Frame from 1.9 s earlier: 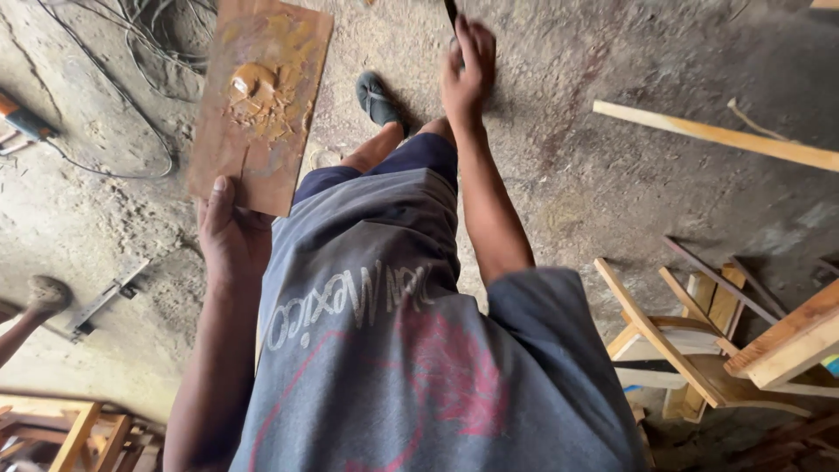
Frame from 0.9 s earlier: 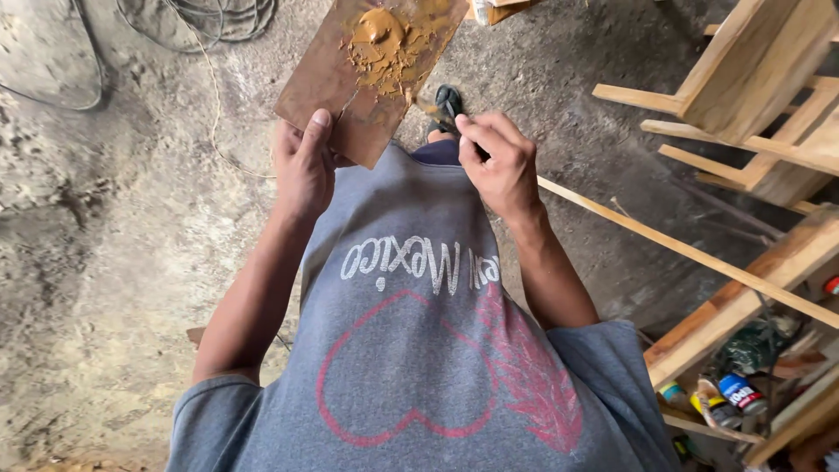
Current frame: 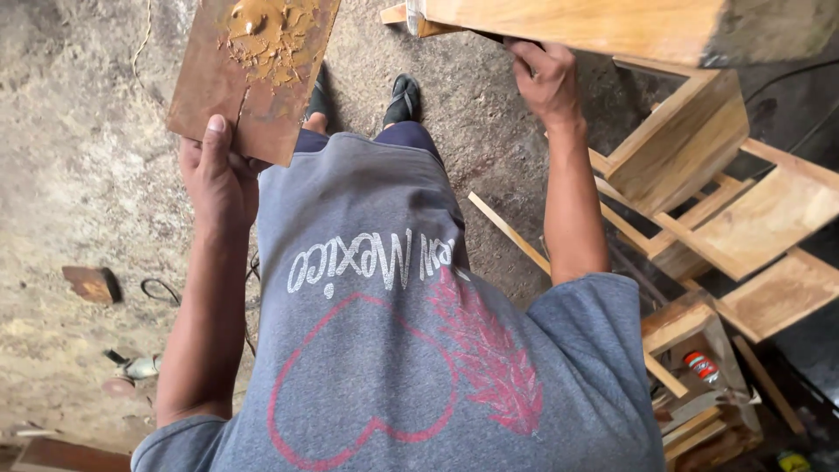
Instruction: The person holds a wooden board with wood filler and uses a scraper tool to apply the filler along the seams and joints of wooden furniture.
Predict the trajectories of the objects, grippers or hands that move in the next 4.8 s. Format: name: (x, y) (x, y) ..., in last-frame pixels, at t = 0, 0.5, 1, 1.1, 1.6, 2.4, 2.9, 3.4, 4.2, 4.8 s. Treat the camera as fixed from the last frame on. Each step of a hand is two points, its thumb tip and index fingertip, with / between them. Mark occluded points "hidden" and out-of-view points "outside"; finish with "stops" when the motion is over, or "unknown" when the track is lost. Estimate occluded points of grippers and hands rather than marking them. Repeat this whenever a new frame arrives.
wooden board with orange filler: (256, 52) (237, 59) (232, 50) (233, 49) (236, 29) (277, 41) (265, 30) (255, 0) (229, 12) (278, 39)
dark narrow scraper blade: (490, 37) hidden hidden hidden (413, 103) (310, 106) (320, 111) (312, 99) (348, 123) (373, 140)
left hand: (215, 118)/(216, 99) (205, 123)/(209, 110) (200, 115)/(201, 97) (203, 116)/(204, 98) (191, 100)/(195, 82) (203, 102)/(215, 76) (181, 87)/(192, 59) (166, 54)/(177, 24) (155, 46)/(176, 18) (189, 72)/(192, 30)
right hand: (519, 55)/(512, 43) (501, 32)/(498, 36) (519, 39)/(513, 43) (526, 62)/(525, 54) (432, 135)/(430, 115) (352, 138)/(344, 116) (358, 138)/(353, 120) (343, 143)/(343, 121) (398, 181)/(390, 158) (400, 171)/(399, 152)

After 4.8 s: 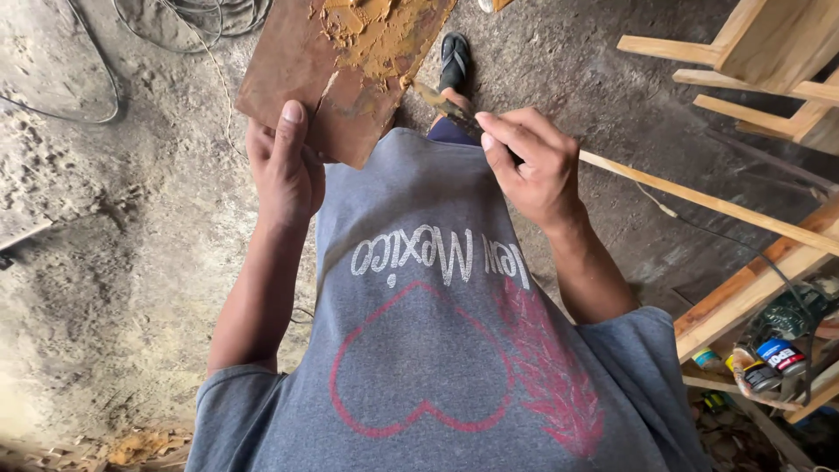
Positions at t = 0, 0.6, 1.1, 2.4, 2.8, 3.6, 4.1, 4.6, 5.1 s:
wooden board with orange filler: (347, 55) (316, 31) (331, 44) (334, 47) stops
dark narrow scraper blade: (454, 111) (564, 44) (563, 29) (517, 31) (509, 33) (502, 38) (547, 34) (536, 34) (511, 41)
left hand: (291, 111)/(281, 78) (273, 102)/(270, 103) (287, 108)/(284, 111) (293, 111)/(291, 109) stops
right hand: (486, 133)/(482, 113) (571, 73)/(576, 54) (564, 52)/(568, 32) (510, 69)/(519, 45) (499, 77)/(510, 49) (488, 81)/(499, 58) (544, 77)/(552, 51) (530, 74)/(539, 48) (505, 87)/(513, 61)

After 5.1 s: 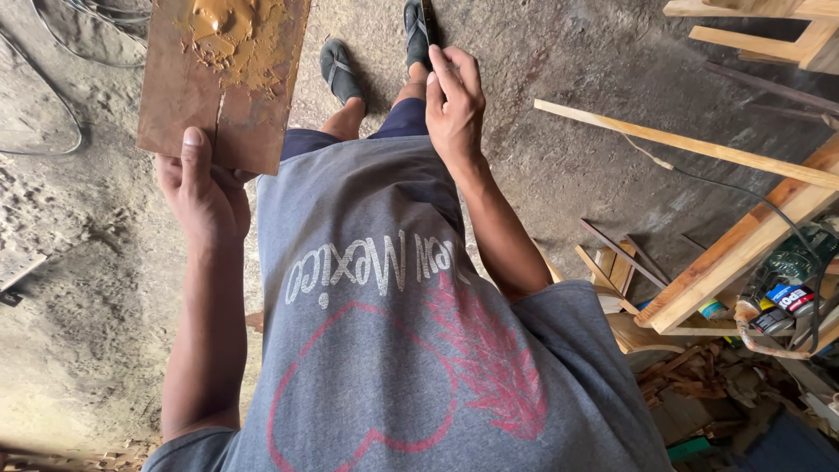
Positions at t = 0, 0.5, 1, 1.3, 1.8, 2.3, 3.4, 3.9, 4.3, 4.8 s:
wooden board with orange filler: (224, 58) (233, 54) (220, 47) (208, 47) (220, 38) (194, 71) (286, 78) (306, 103) (295, 94) (299, 95)
dark narrow scraper blade: (429, 22) (410, 47) (313, 70) (317, 94) (383, 100) (421, 60) outside outside outside outside
left hand: (189, 132)/(193, 128) (199, 127)/(199, 120) (171, 118)/(178, 81) (166, 109)/(173, 82) (172, 108)/(197, 73) (183, 151)/(193, 122) (273, 117)/(287, 110) (299, 140)/(310, 133) (291, 132)/(301, 128) (294, 133)/(301, 128)
right hand: (432, 73)/(434, 44) (433, 92)/(428, 72) (347, 106)/(337, 88) (365, 136)/(344, 115) (411, 120)/(411, 118) (442, 94)/(443, 72) outside outside outside outside

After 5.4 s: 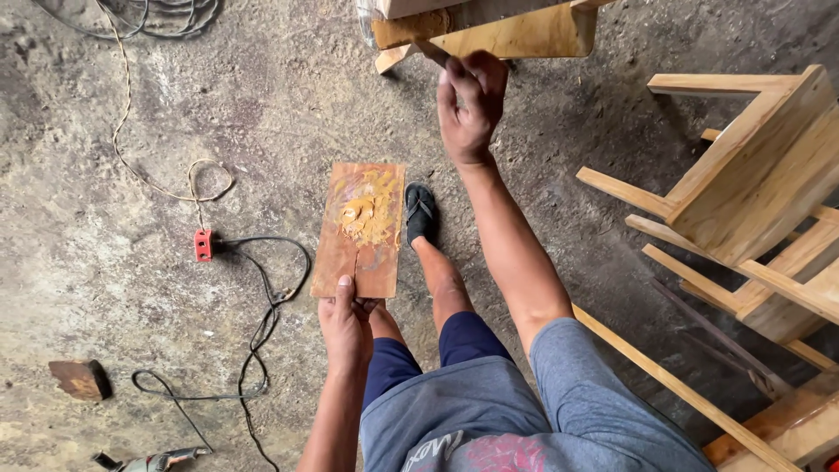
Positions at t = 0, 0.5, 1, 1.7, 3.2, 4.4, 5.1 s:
wooden board with orange filler: (359, 229) (362, 228) (365, 227) (359, 230) (323, 211) (340, 206) (340, 206)
dark narrow scraper blade: (438, 56) (434, 63) (450, 81) (423, 84) (463, 88) (402, 79) (440, 75)
left hand: (342, 277)/(345, 264) (345, 277)/(351, 267) (346, 276)/(352, 264) (344, 280)/(347, 266) (310, 260)/(315, 245) (326, 256)/(329, 241) (327, 255)/(331, 239)
right hand: (441, 69)/(450, 57) (436, 79)/(445, 66) (445, 95)/(455, 83) (431, 100)/(431, 84) (478, 140)/(468, 102) (420, 125)/(404, 96) (432, 98)/(443, 83)

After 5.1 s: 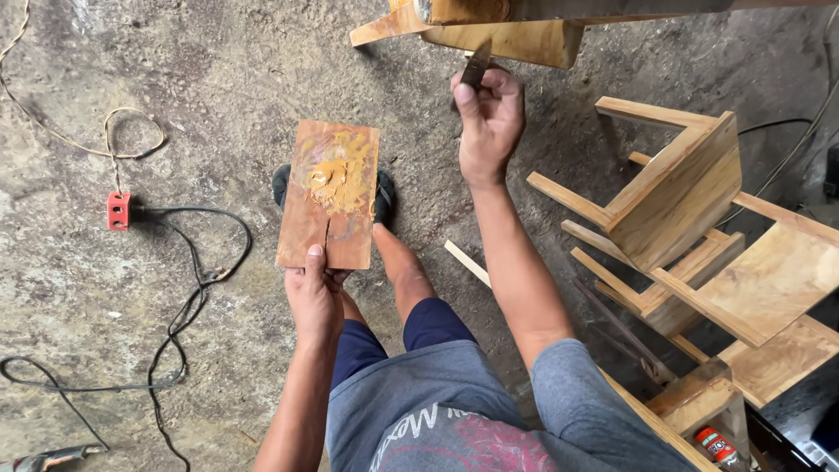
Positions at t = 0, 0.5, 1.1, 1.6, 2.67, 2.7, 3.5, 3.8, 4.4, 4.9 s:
wooden board with orange filler: (329, 194) (335, 195) (342, 192) (344, 195) (353, 194) (354, 192) (359, 173) (364, 171) (371, 171) (377, 168)
dark narrow scraper blade: (476, 68) (469, 76) (491, 72) (461, 50) (492, 103) (494, 100) (530, 125) (558, 134) (529, 124) (525, 93)
left hand: (312, 246)/(313, 230) (317, 245)/(316, 226) (322, 247)/(322, 228) (325, 249)/(323, 235) (330, 245)/(326, 228) (332, 248)/(326, 229) (323, 214)/(318, 197) (323, 210)/(320, 190) (327, 209)/(324, 195) (333, 206)/(334, 193)
right hand: (464, 90)/(476, 77) (468, 90)/(470, 68) (484, 88)/(480, 80) (455, 58)/(454, 69) (492, 115)/(484, 108) (493, 113)/(484, 106) (530, 140)/(522, 135) (550, 144)/(537, 145) (536, 132)/(522, 128) (533, 104)/(520, 106)

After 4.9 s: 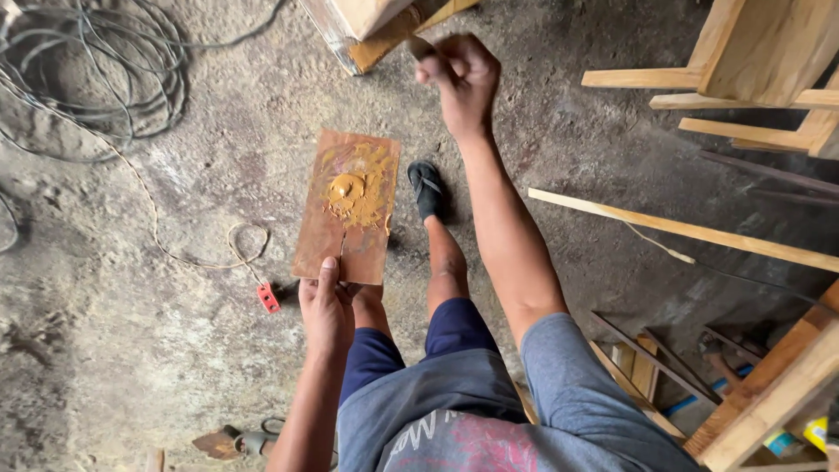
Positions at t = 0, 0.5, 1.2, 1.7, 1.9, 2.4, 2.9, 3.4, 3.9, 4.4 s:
wooden board with orange filler: (347, 206) (349, 203) (353, 206) (354, 205) (353, 205) (353, 205) (352, 206) (351, 205) (349, 214) (348, 235)
dark narrow scraper blade: (422, 50) (480, 91) (430, 61) (436, 60) (428, 61) (437, 76) (420, 47) (401, 44) (366, 55) (373, 78)
left hand: (325, 262)/(328, 247) (335, 258)/(333, 240) (344, 261)/(343, 245) (346, 260)/(345, 244) (346, 260)/(344, 245) (346, 259)/(346, 245) (346, 262)/(344, 247) (345, 263)/(343, 249) (352, 270)/(353, 251) (354, 294)/(351, 274)
right hand: (434, 55)/(431, 62) (484, 117)/(494, 91) (454, 103)/(450, 76) (463, 104)/(461, 76) (454, 98)/(451, 70) (439, 103)/(443, 90) (426, 66)/(426, 58) (408, 54)/(399, 47) (382, 54)/(378, 49) (389, 82)/(387, 77)

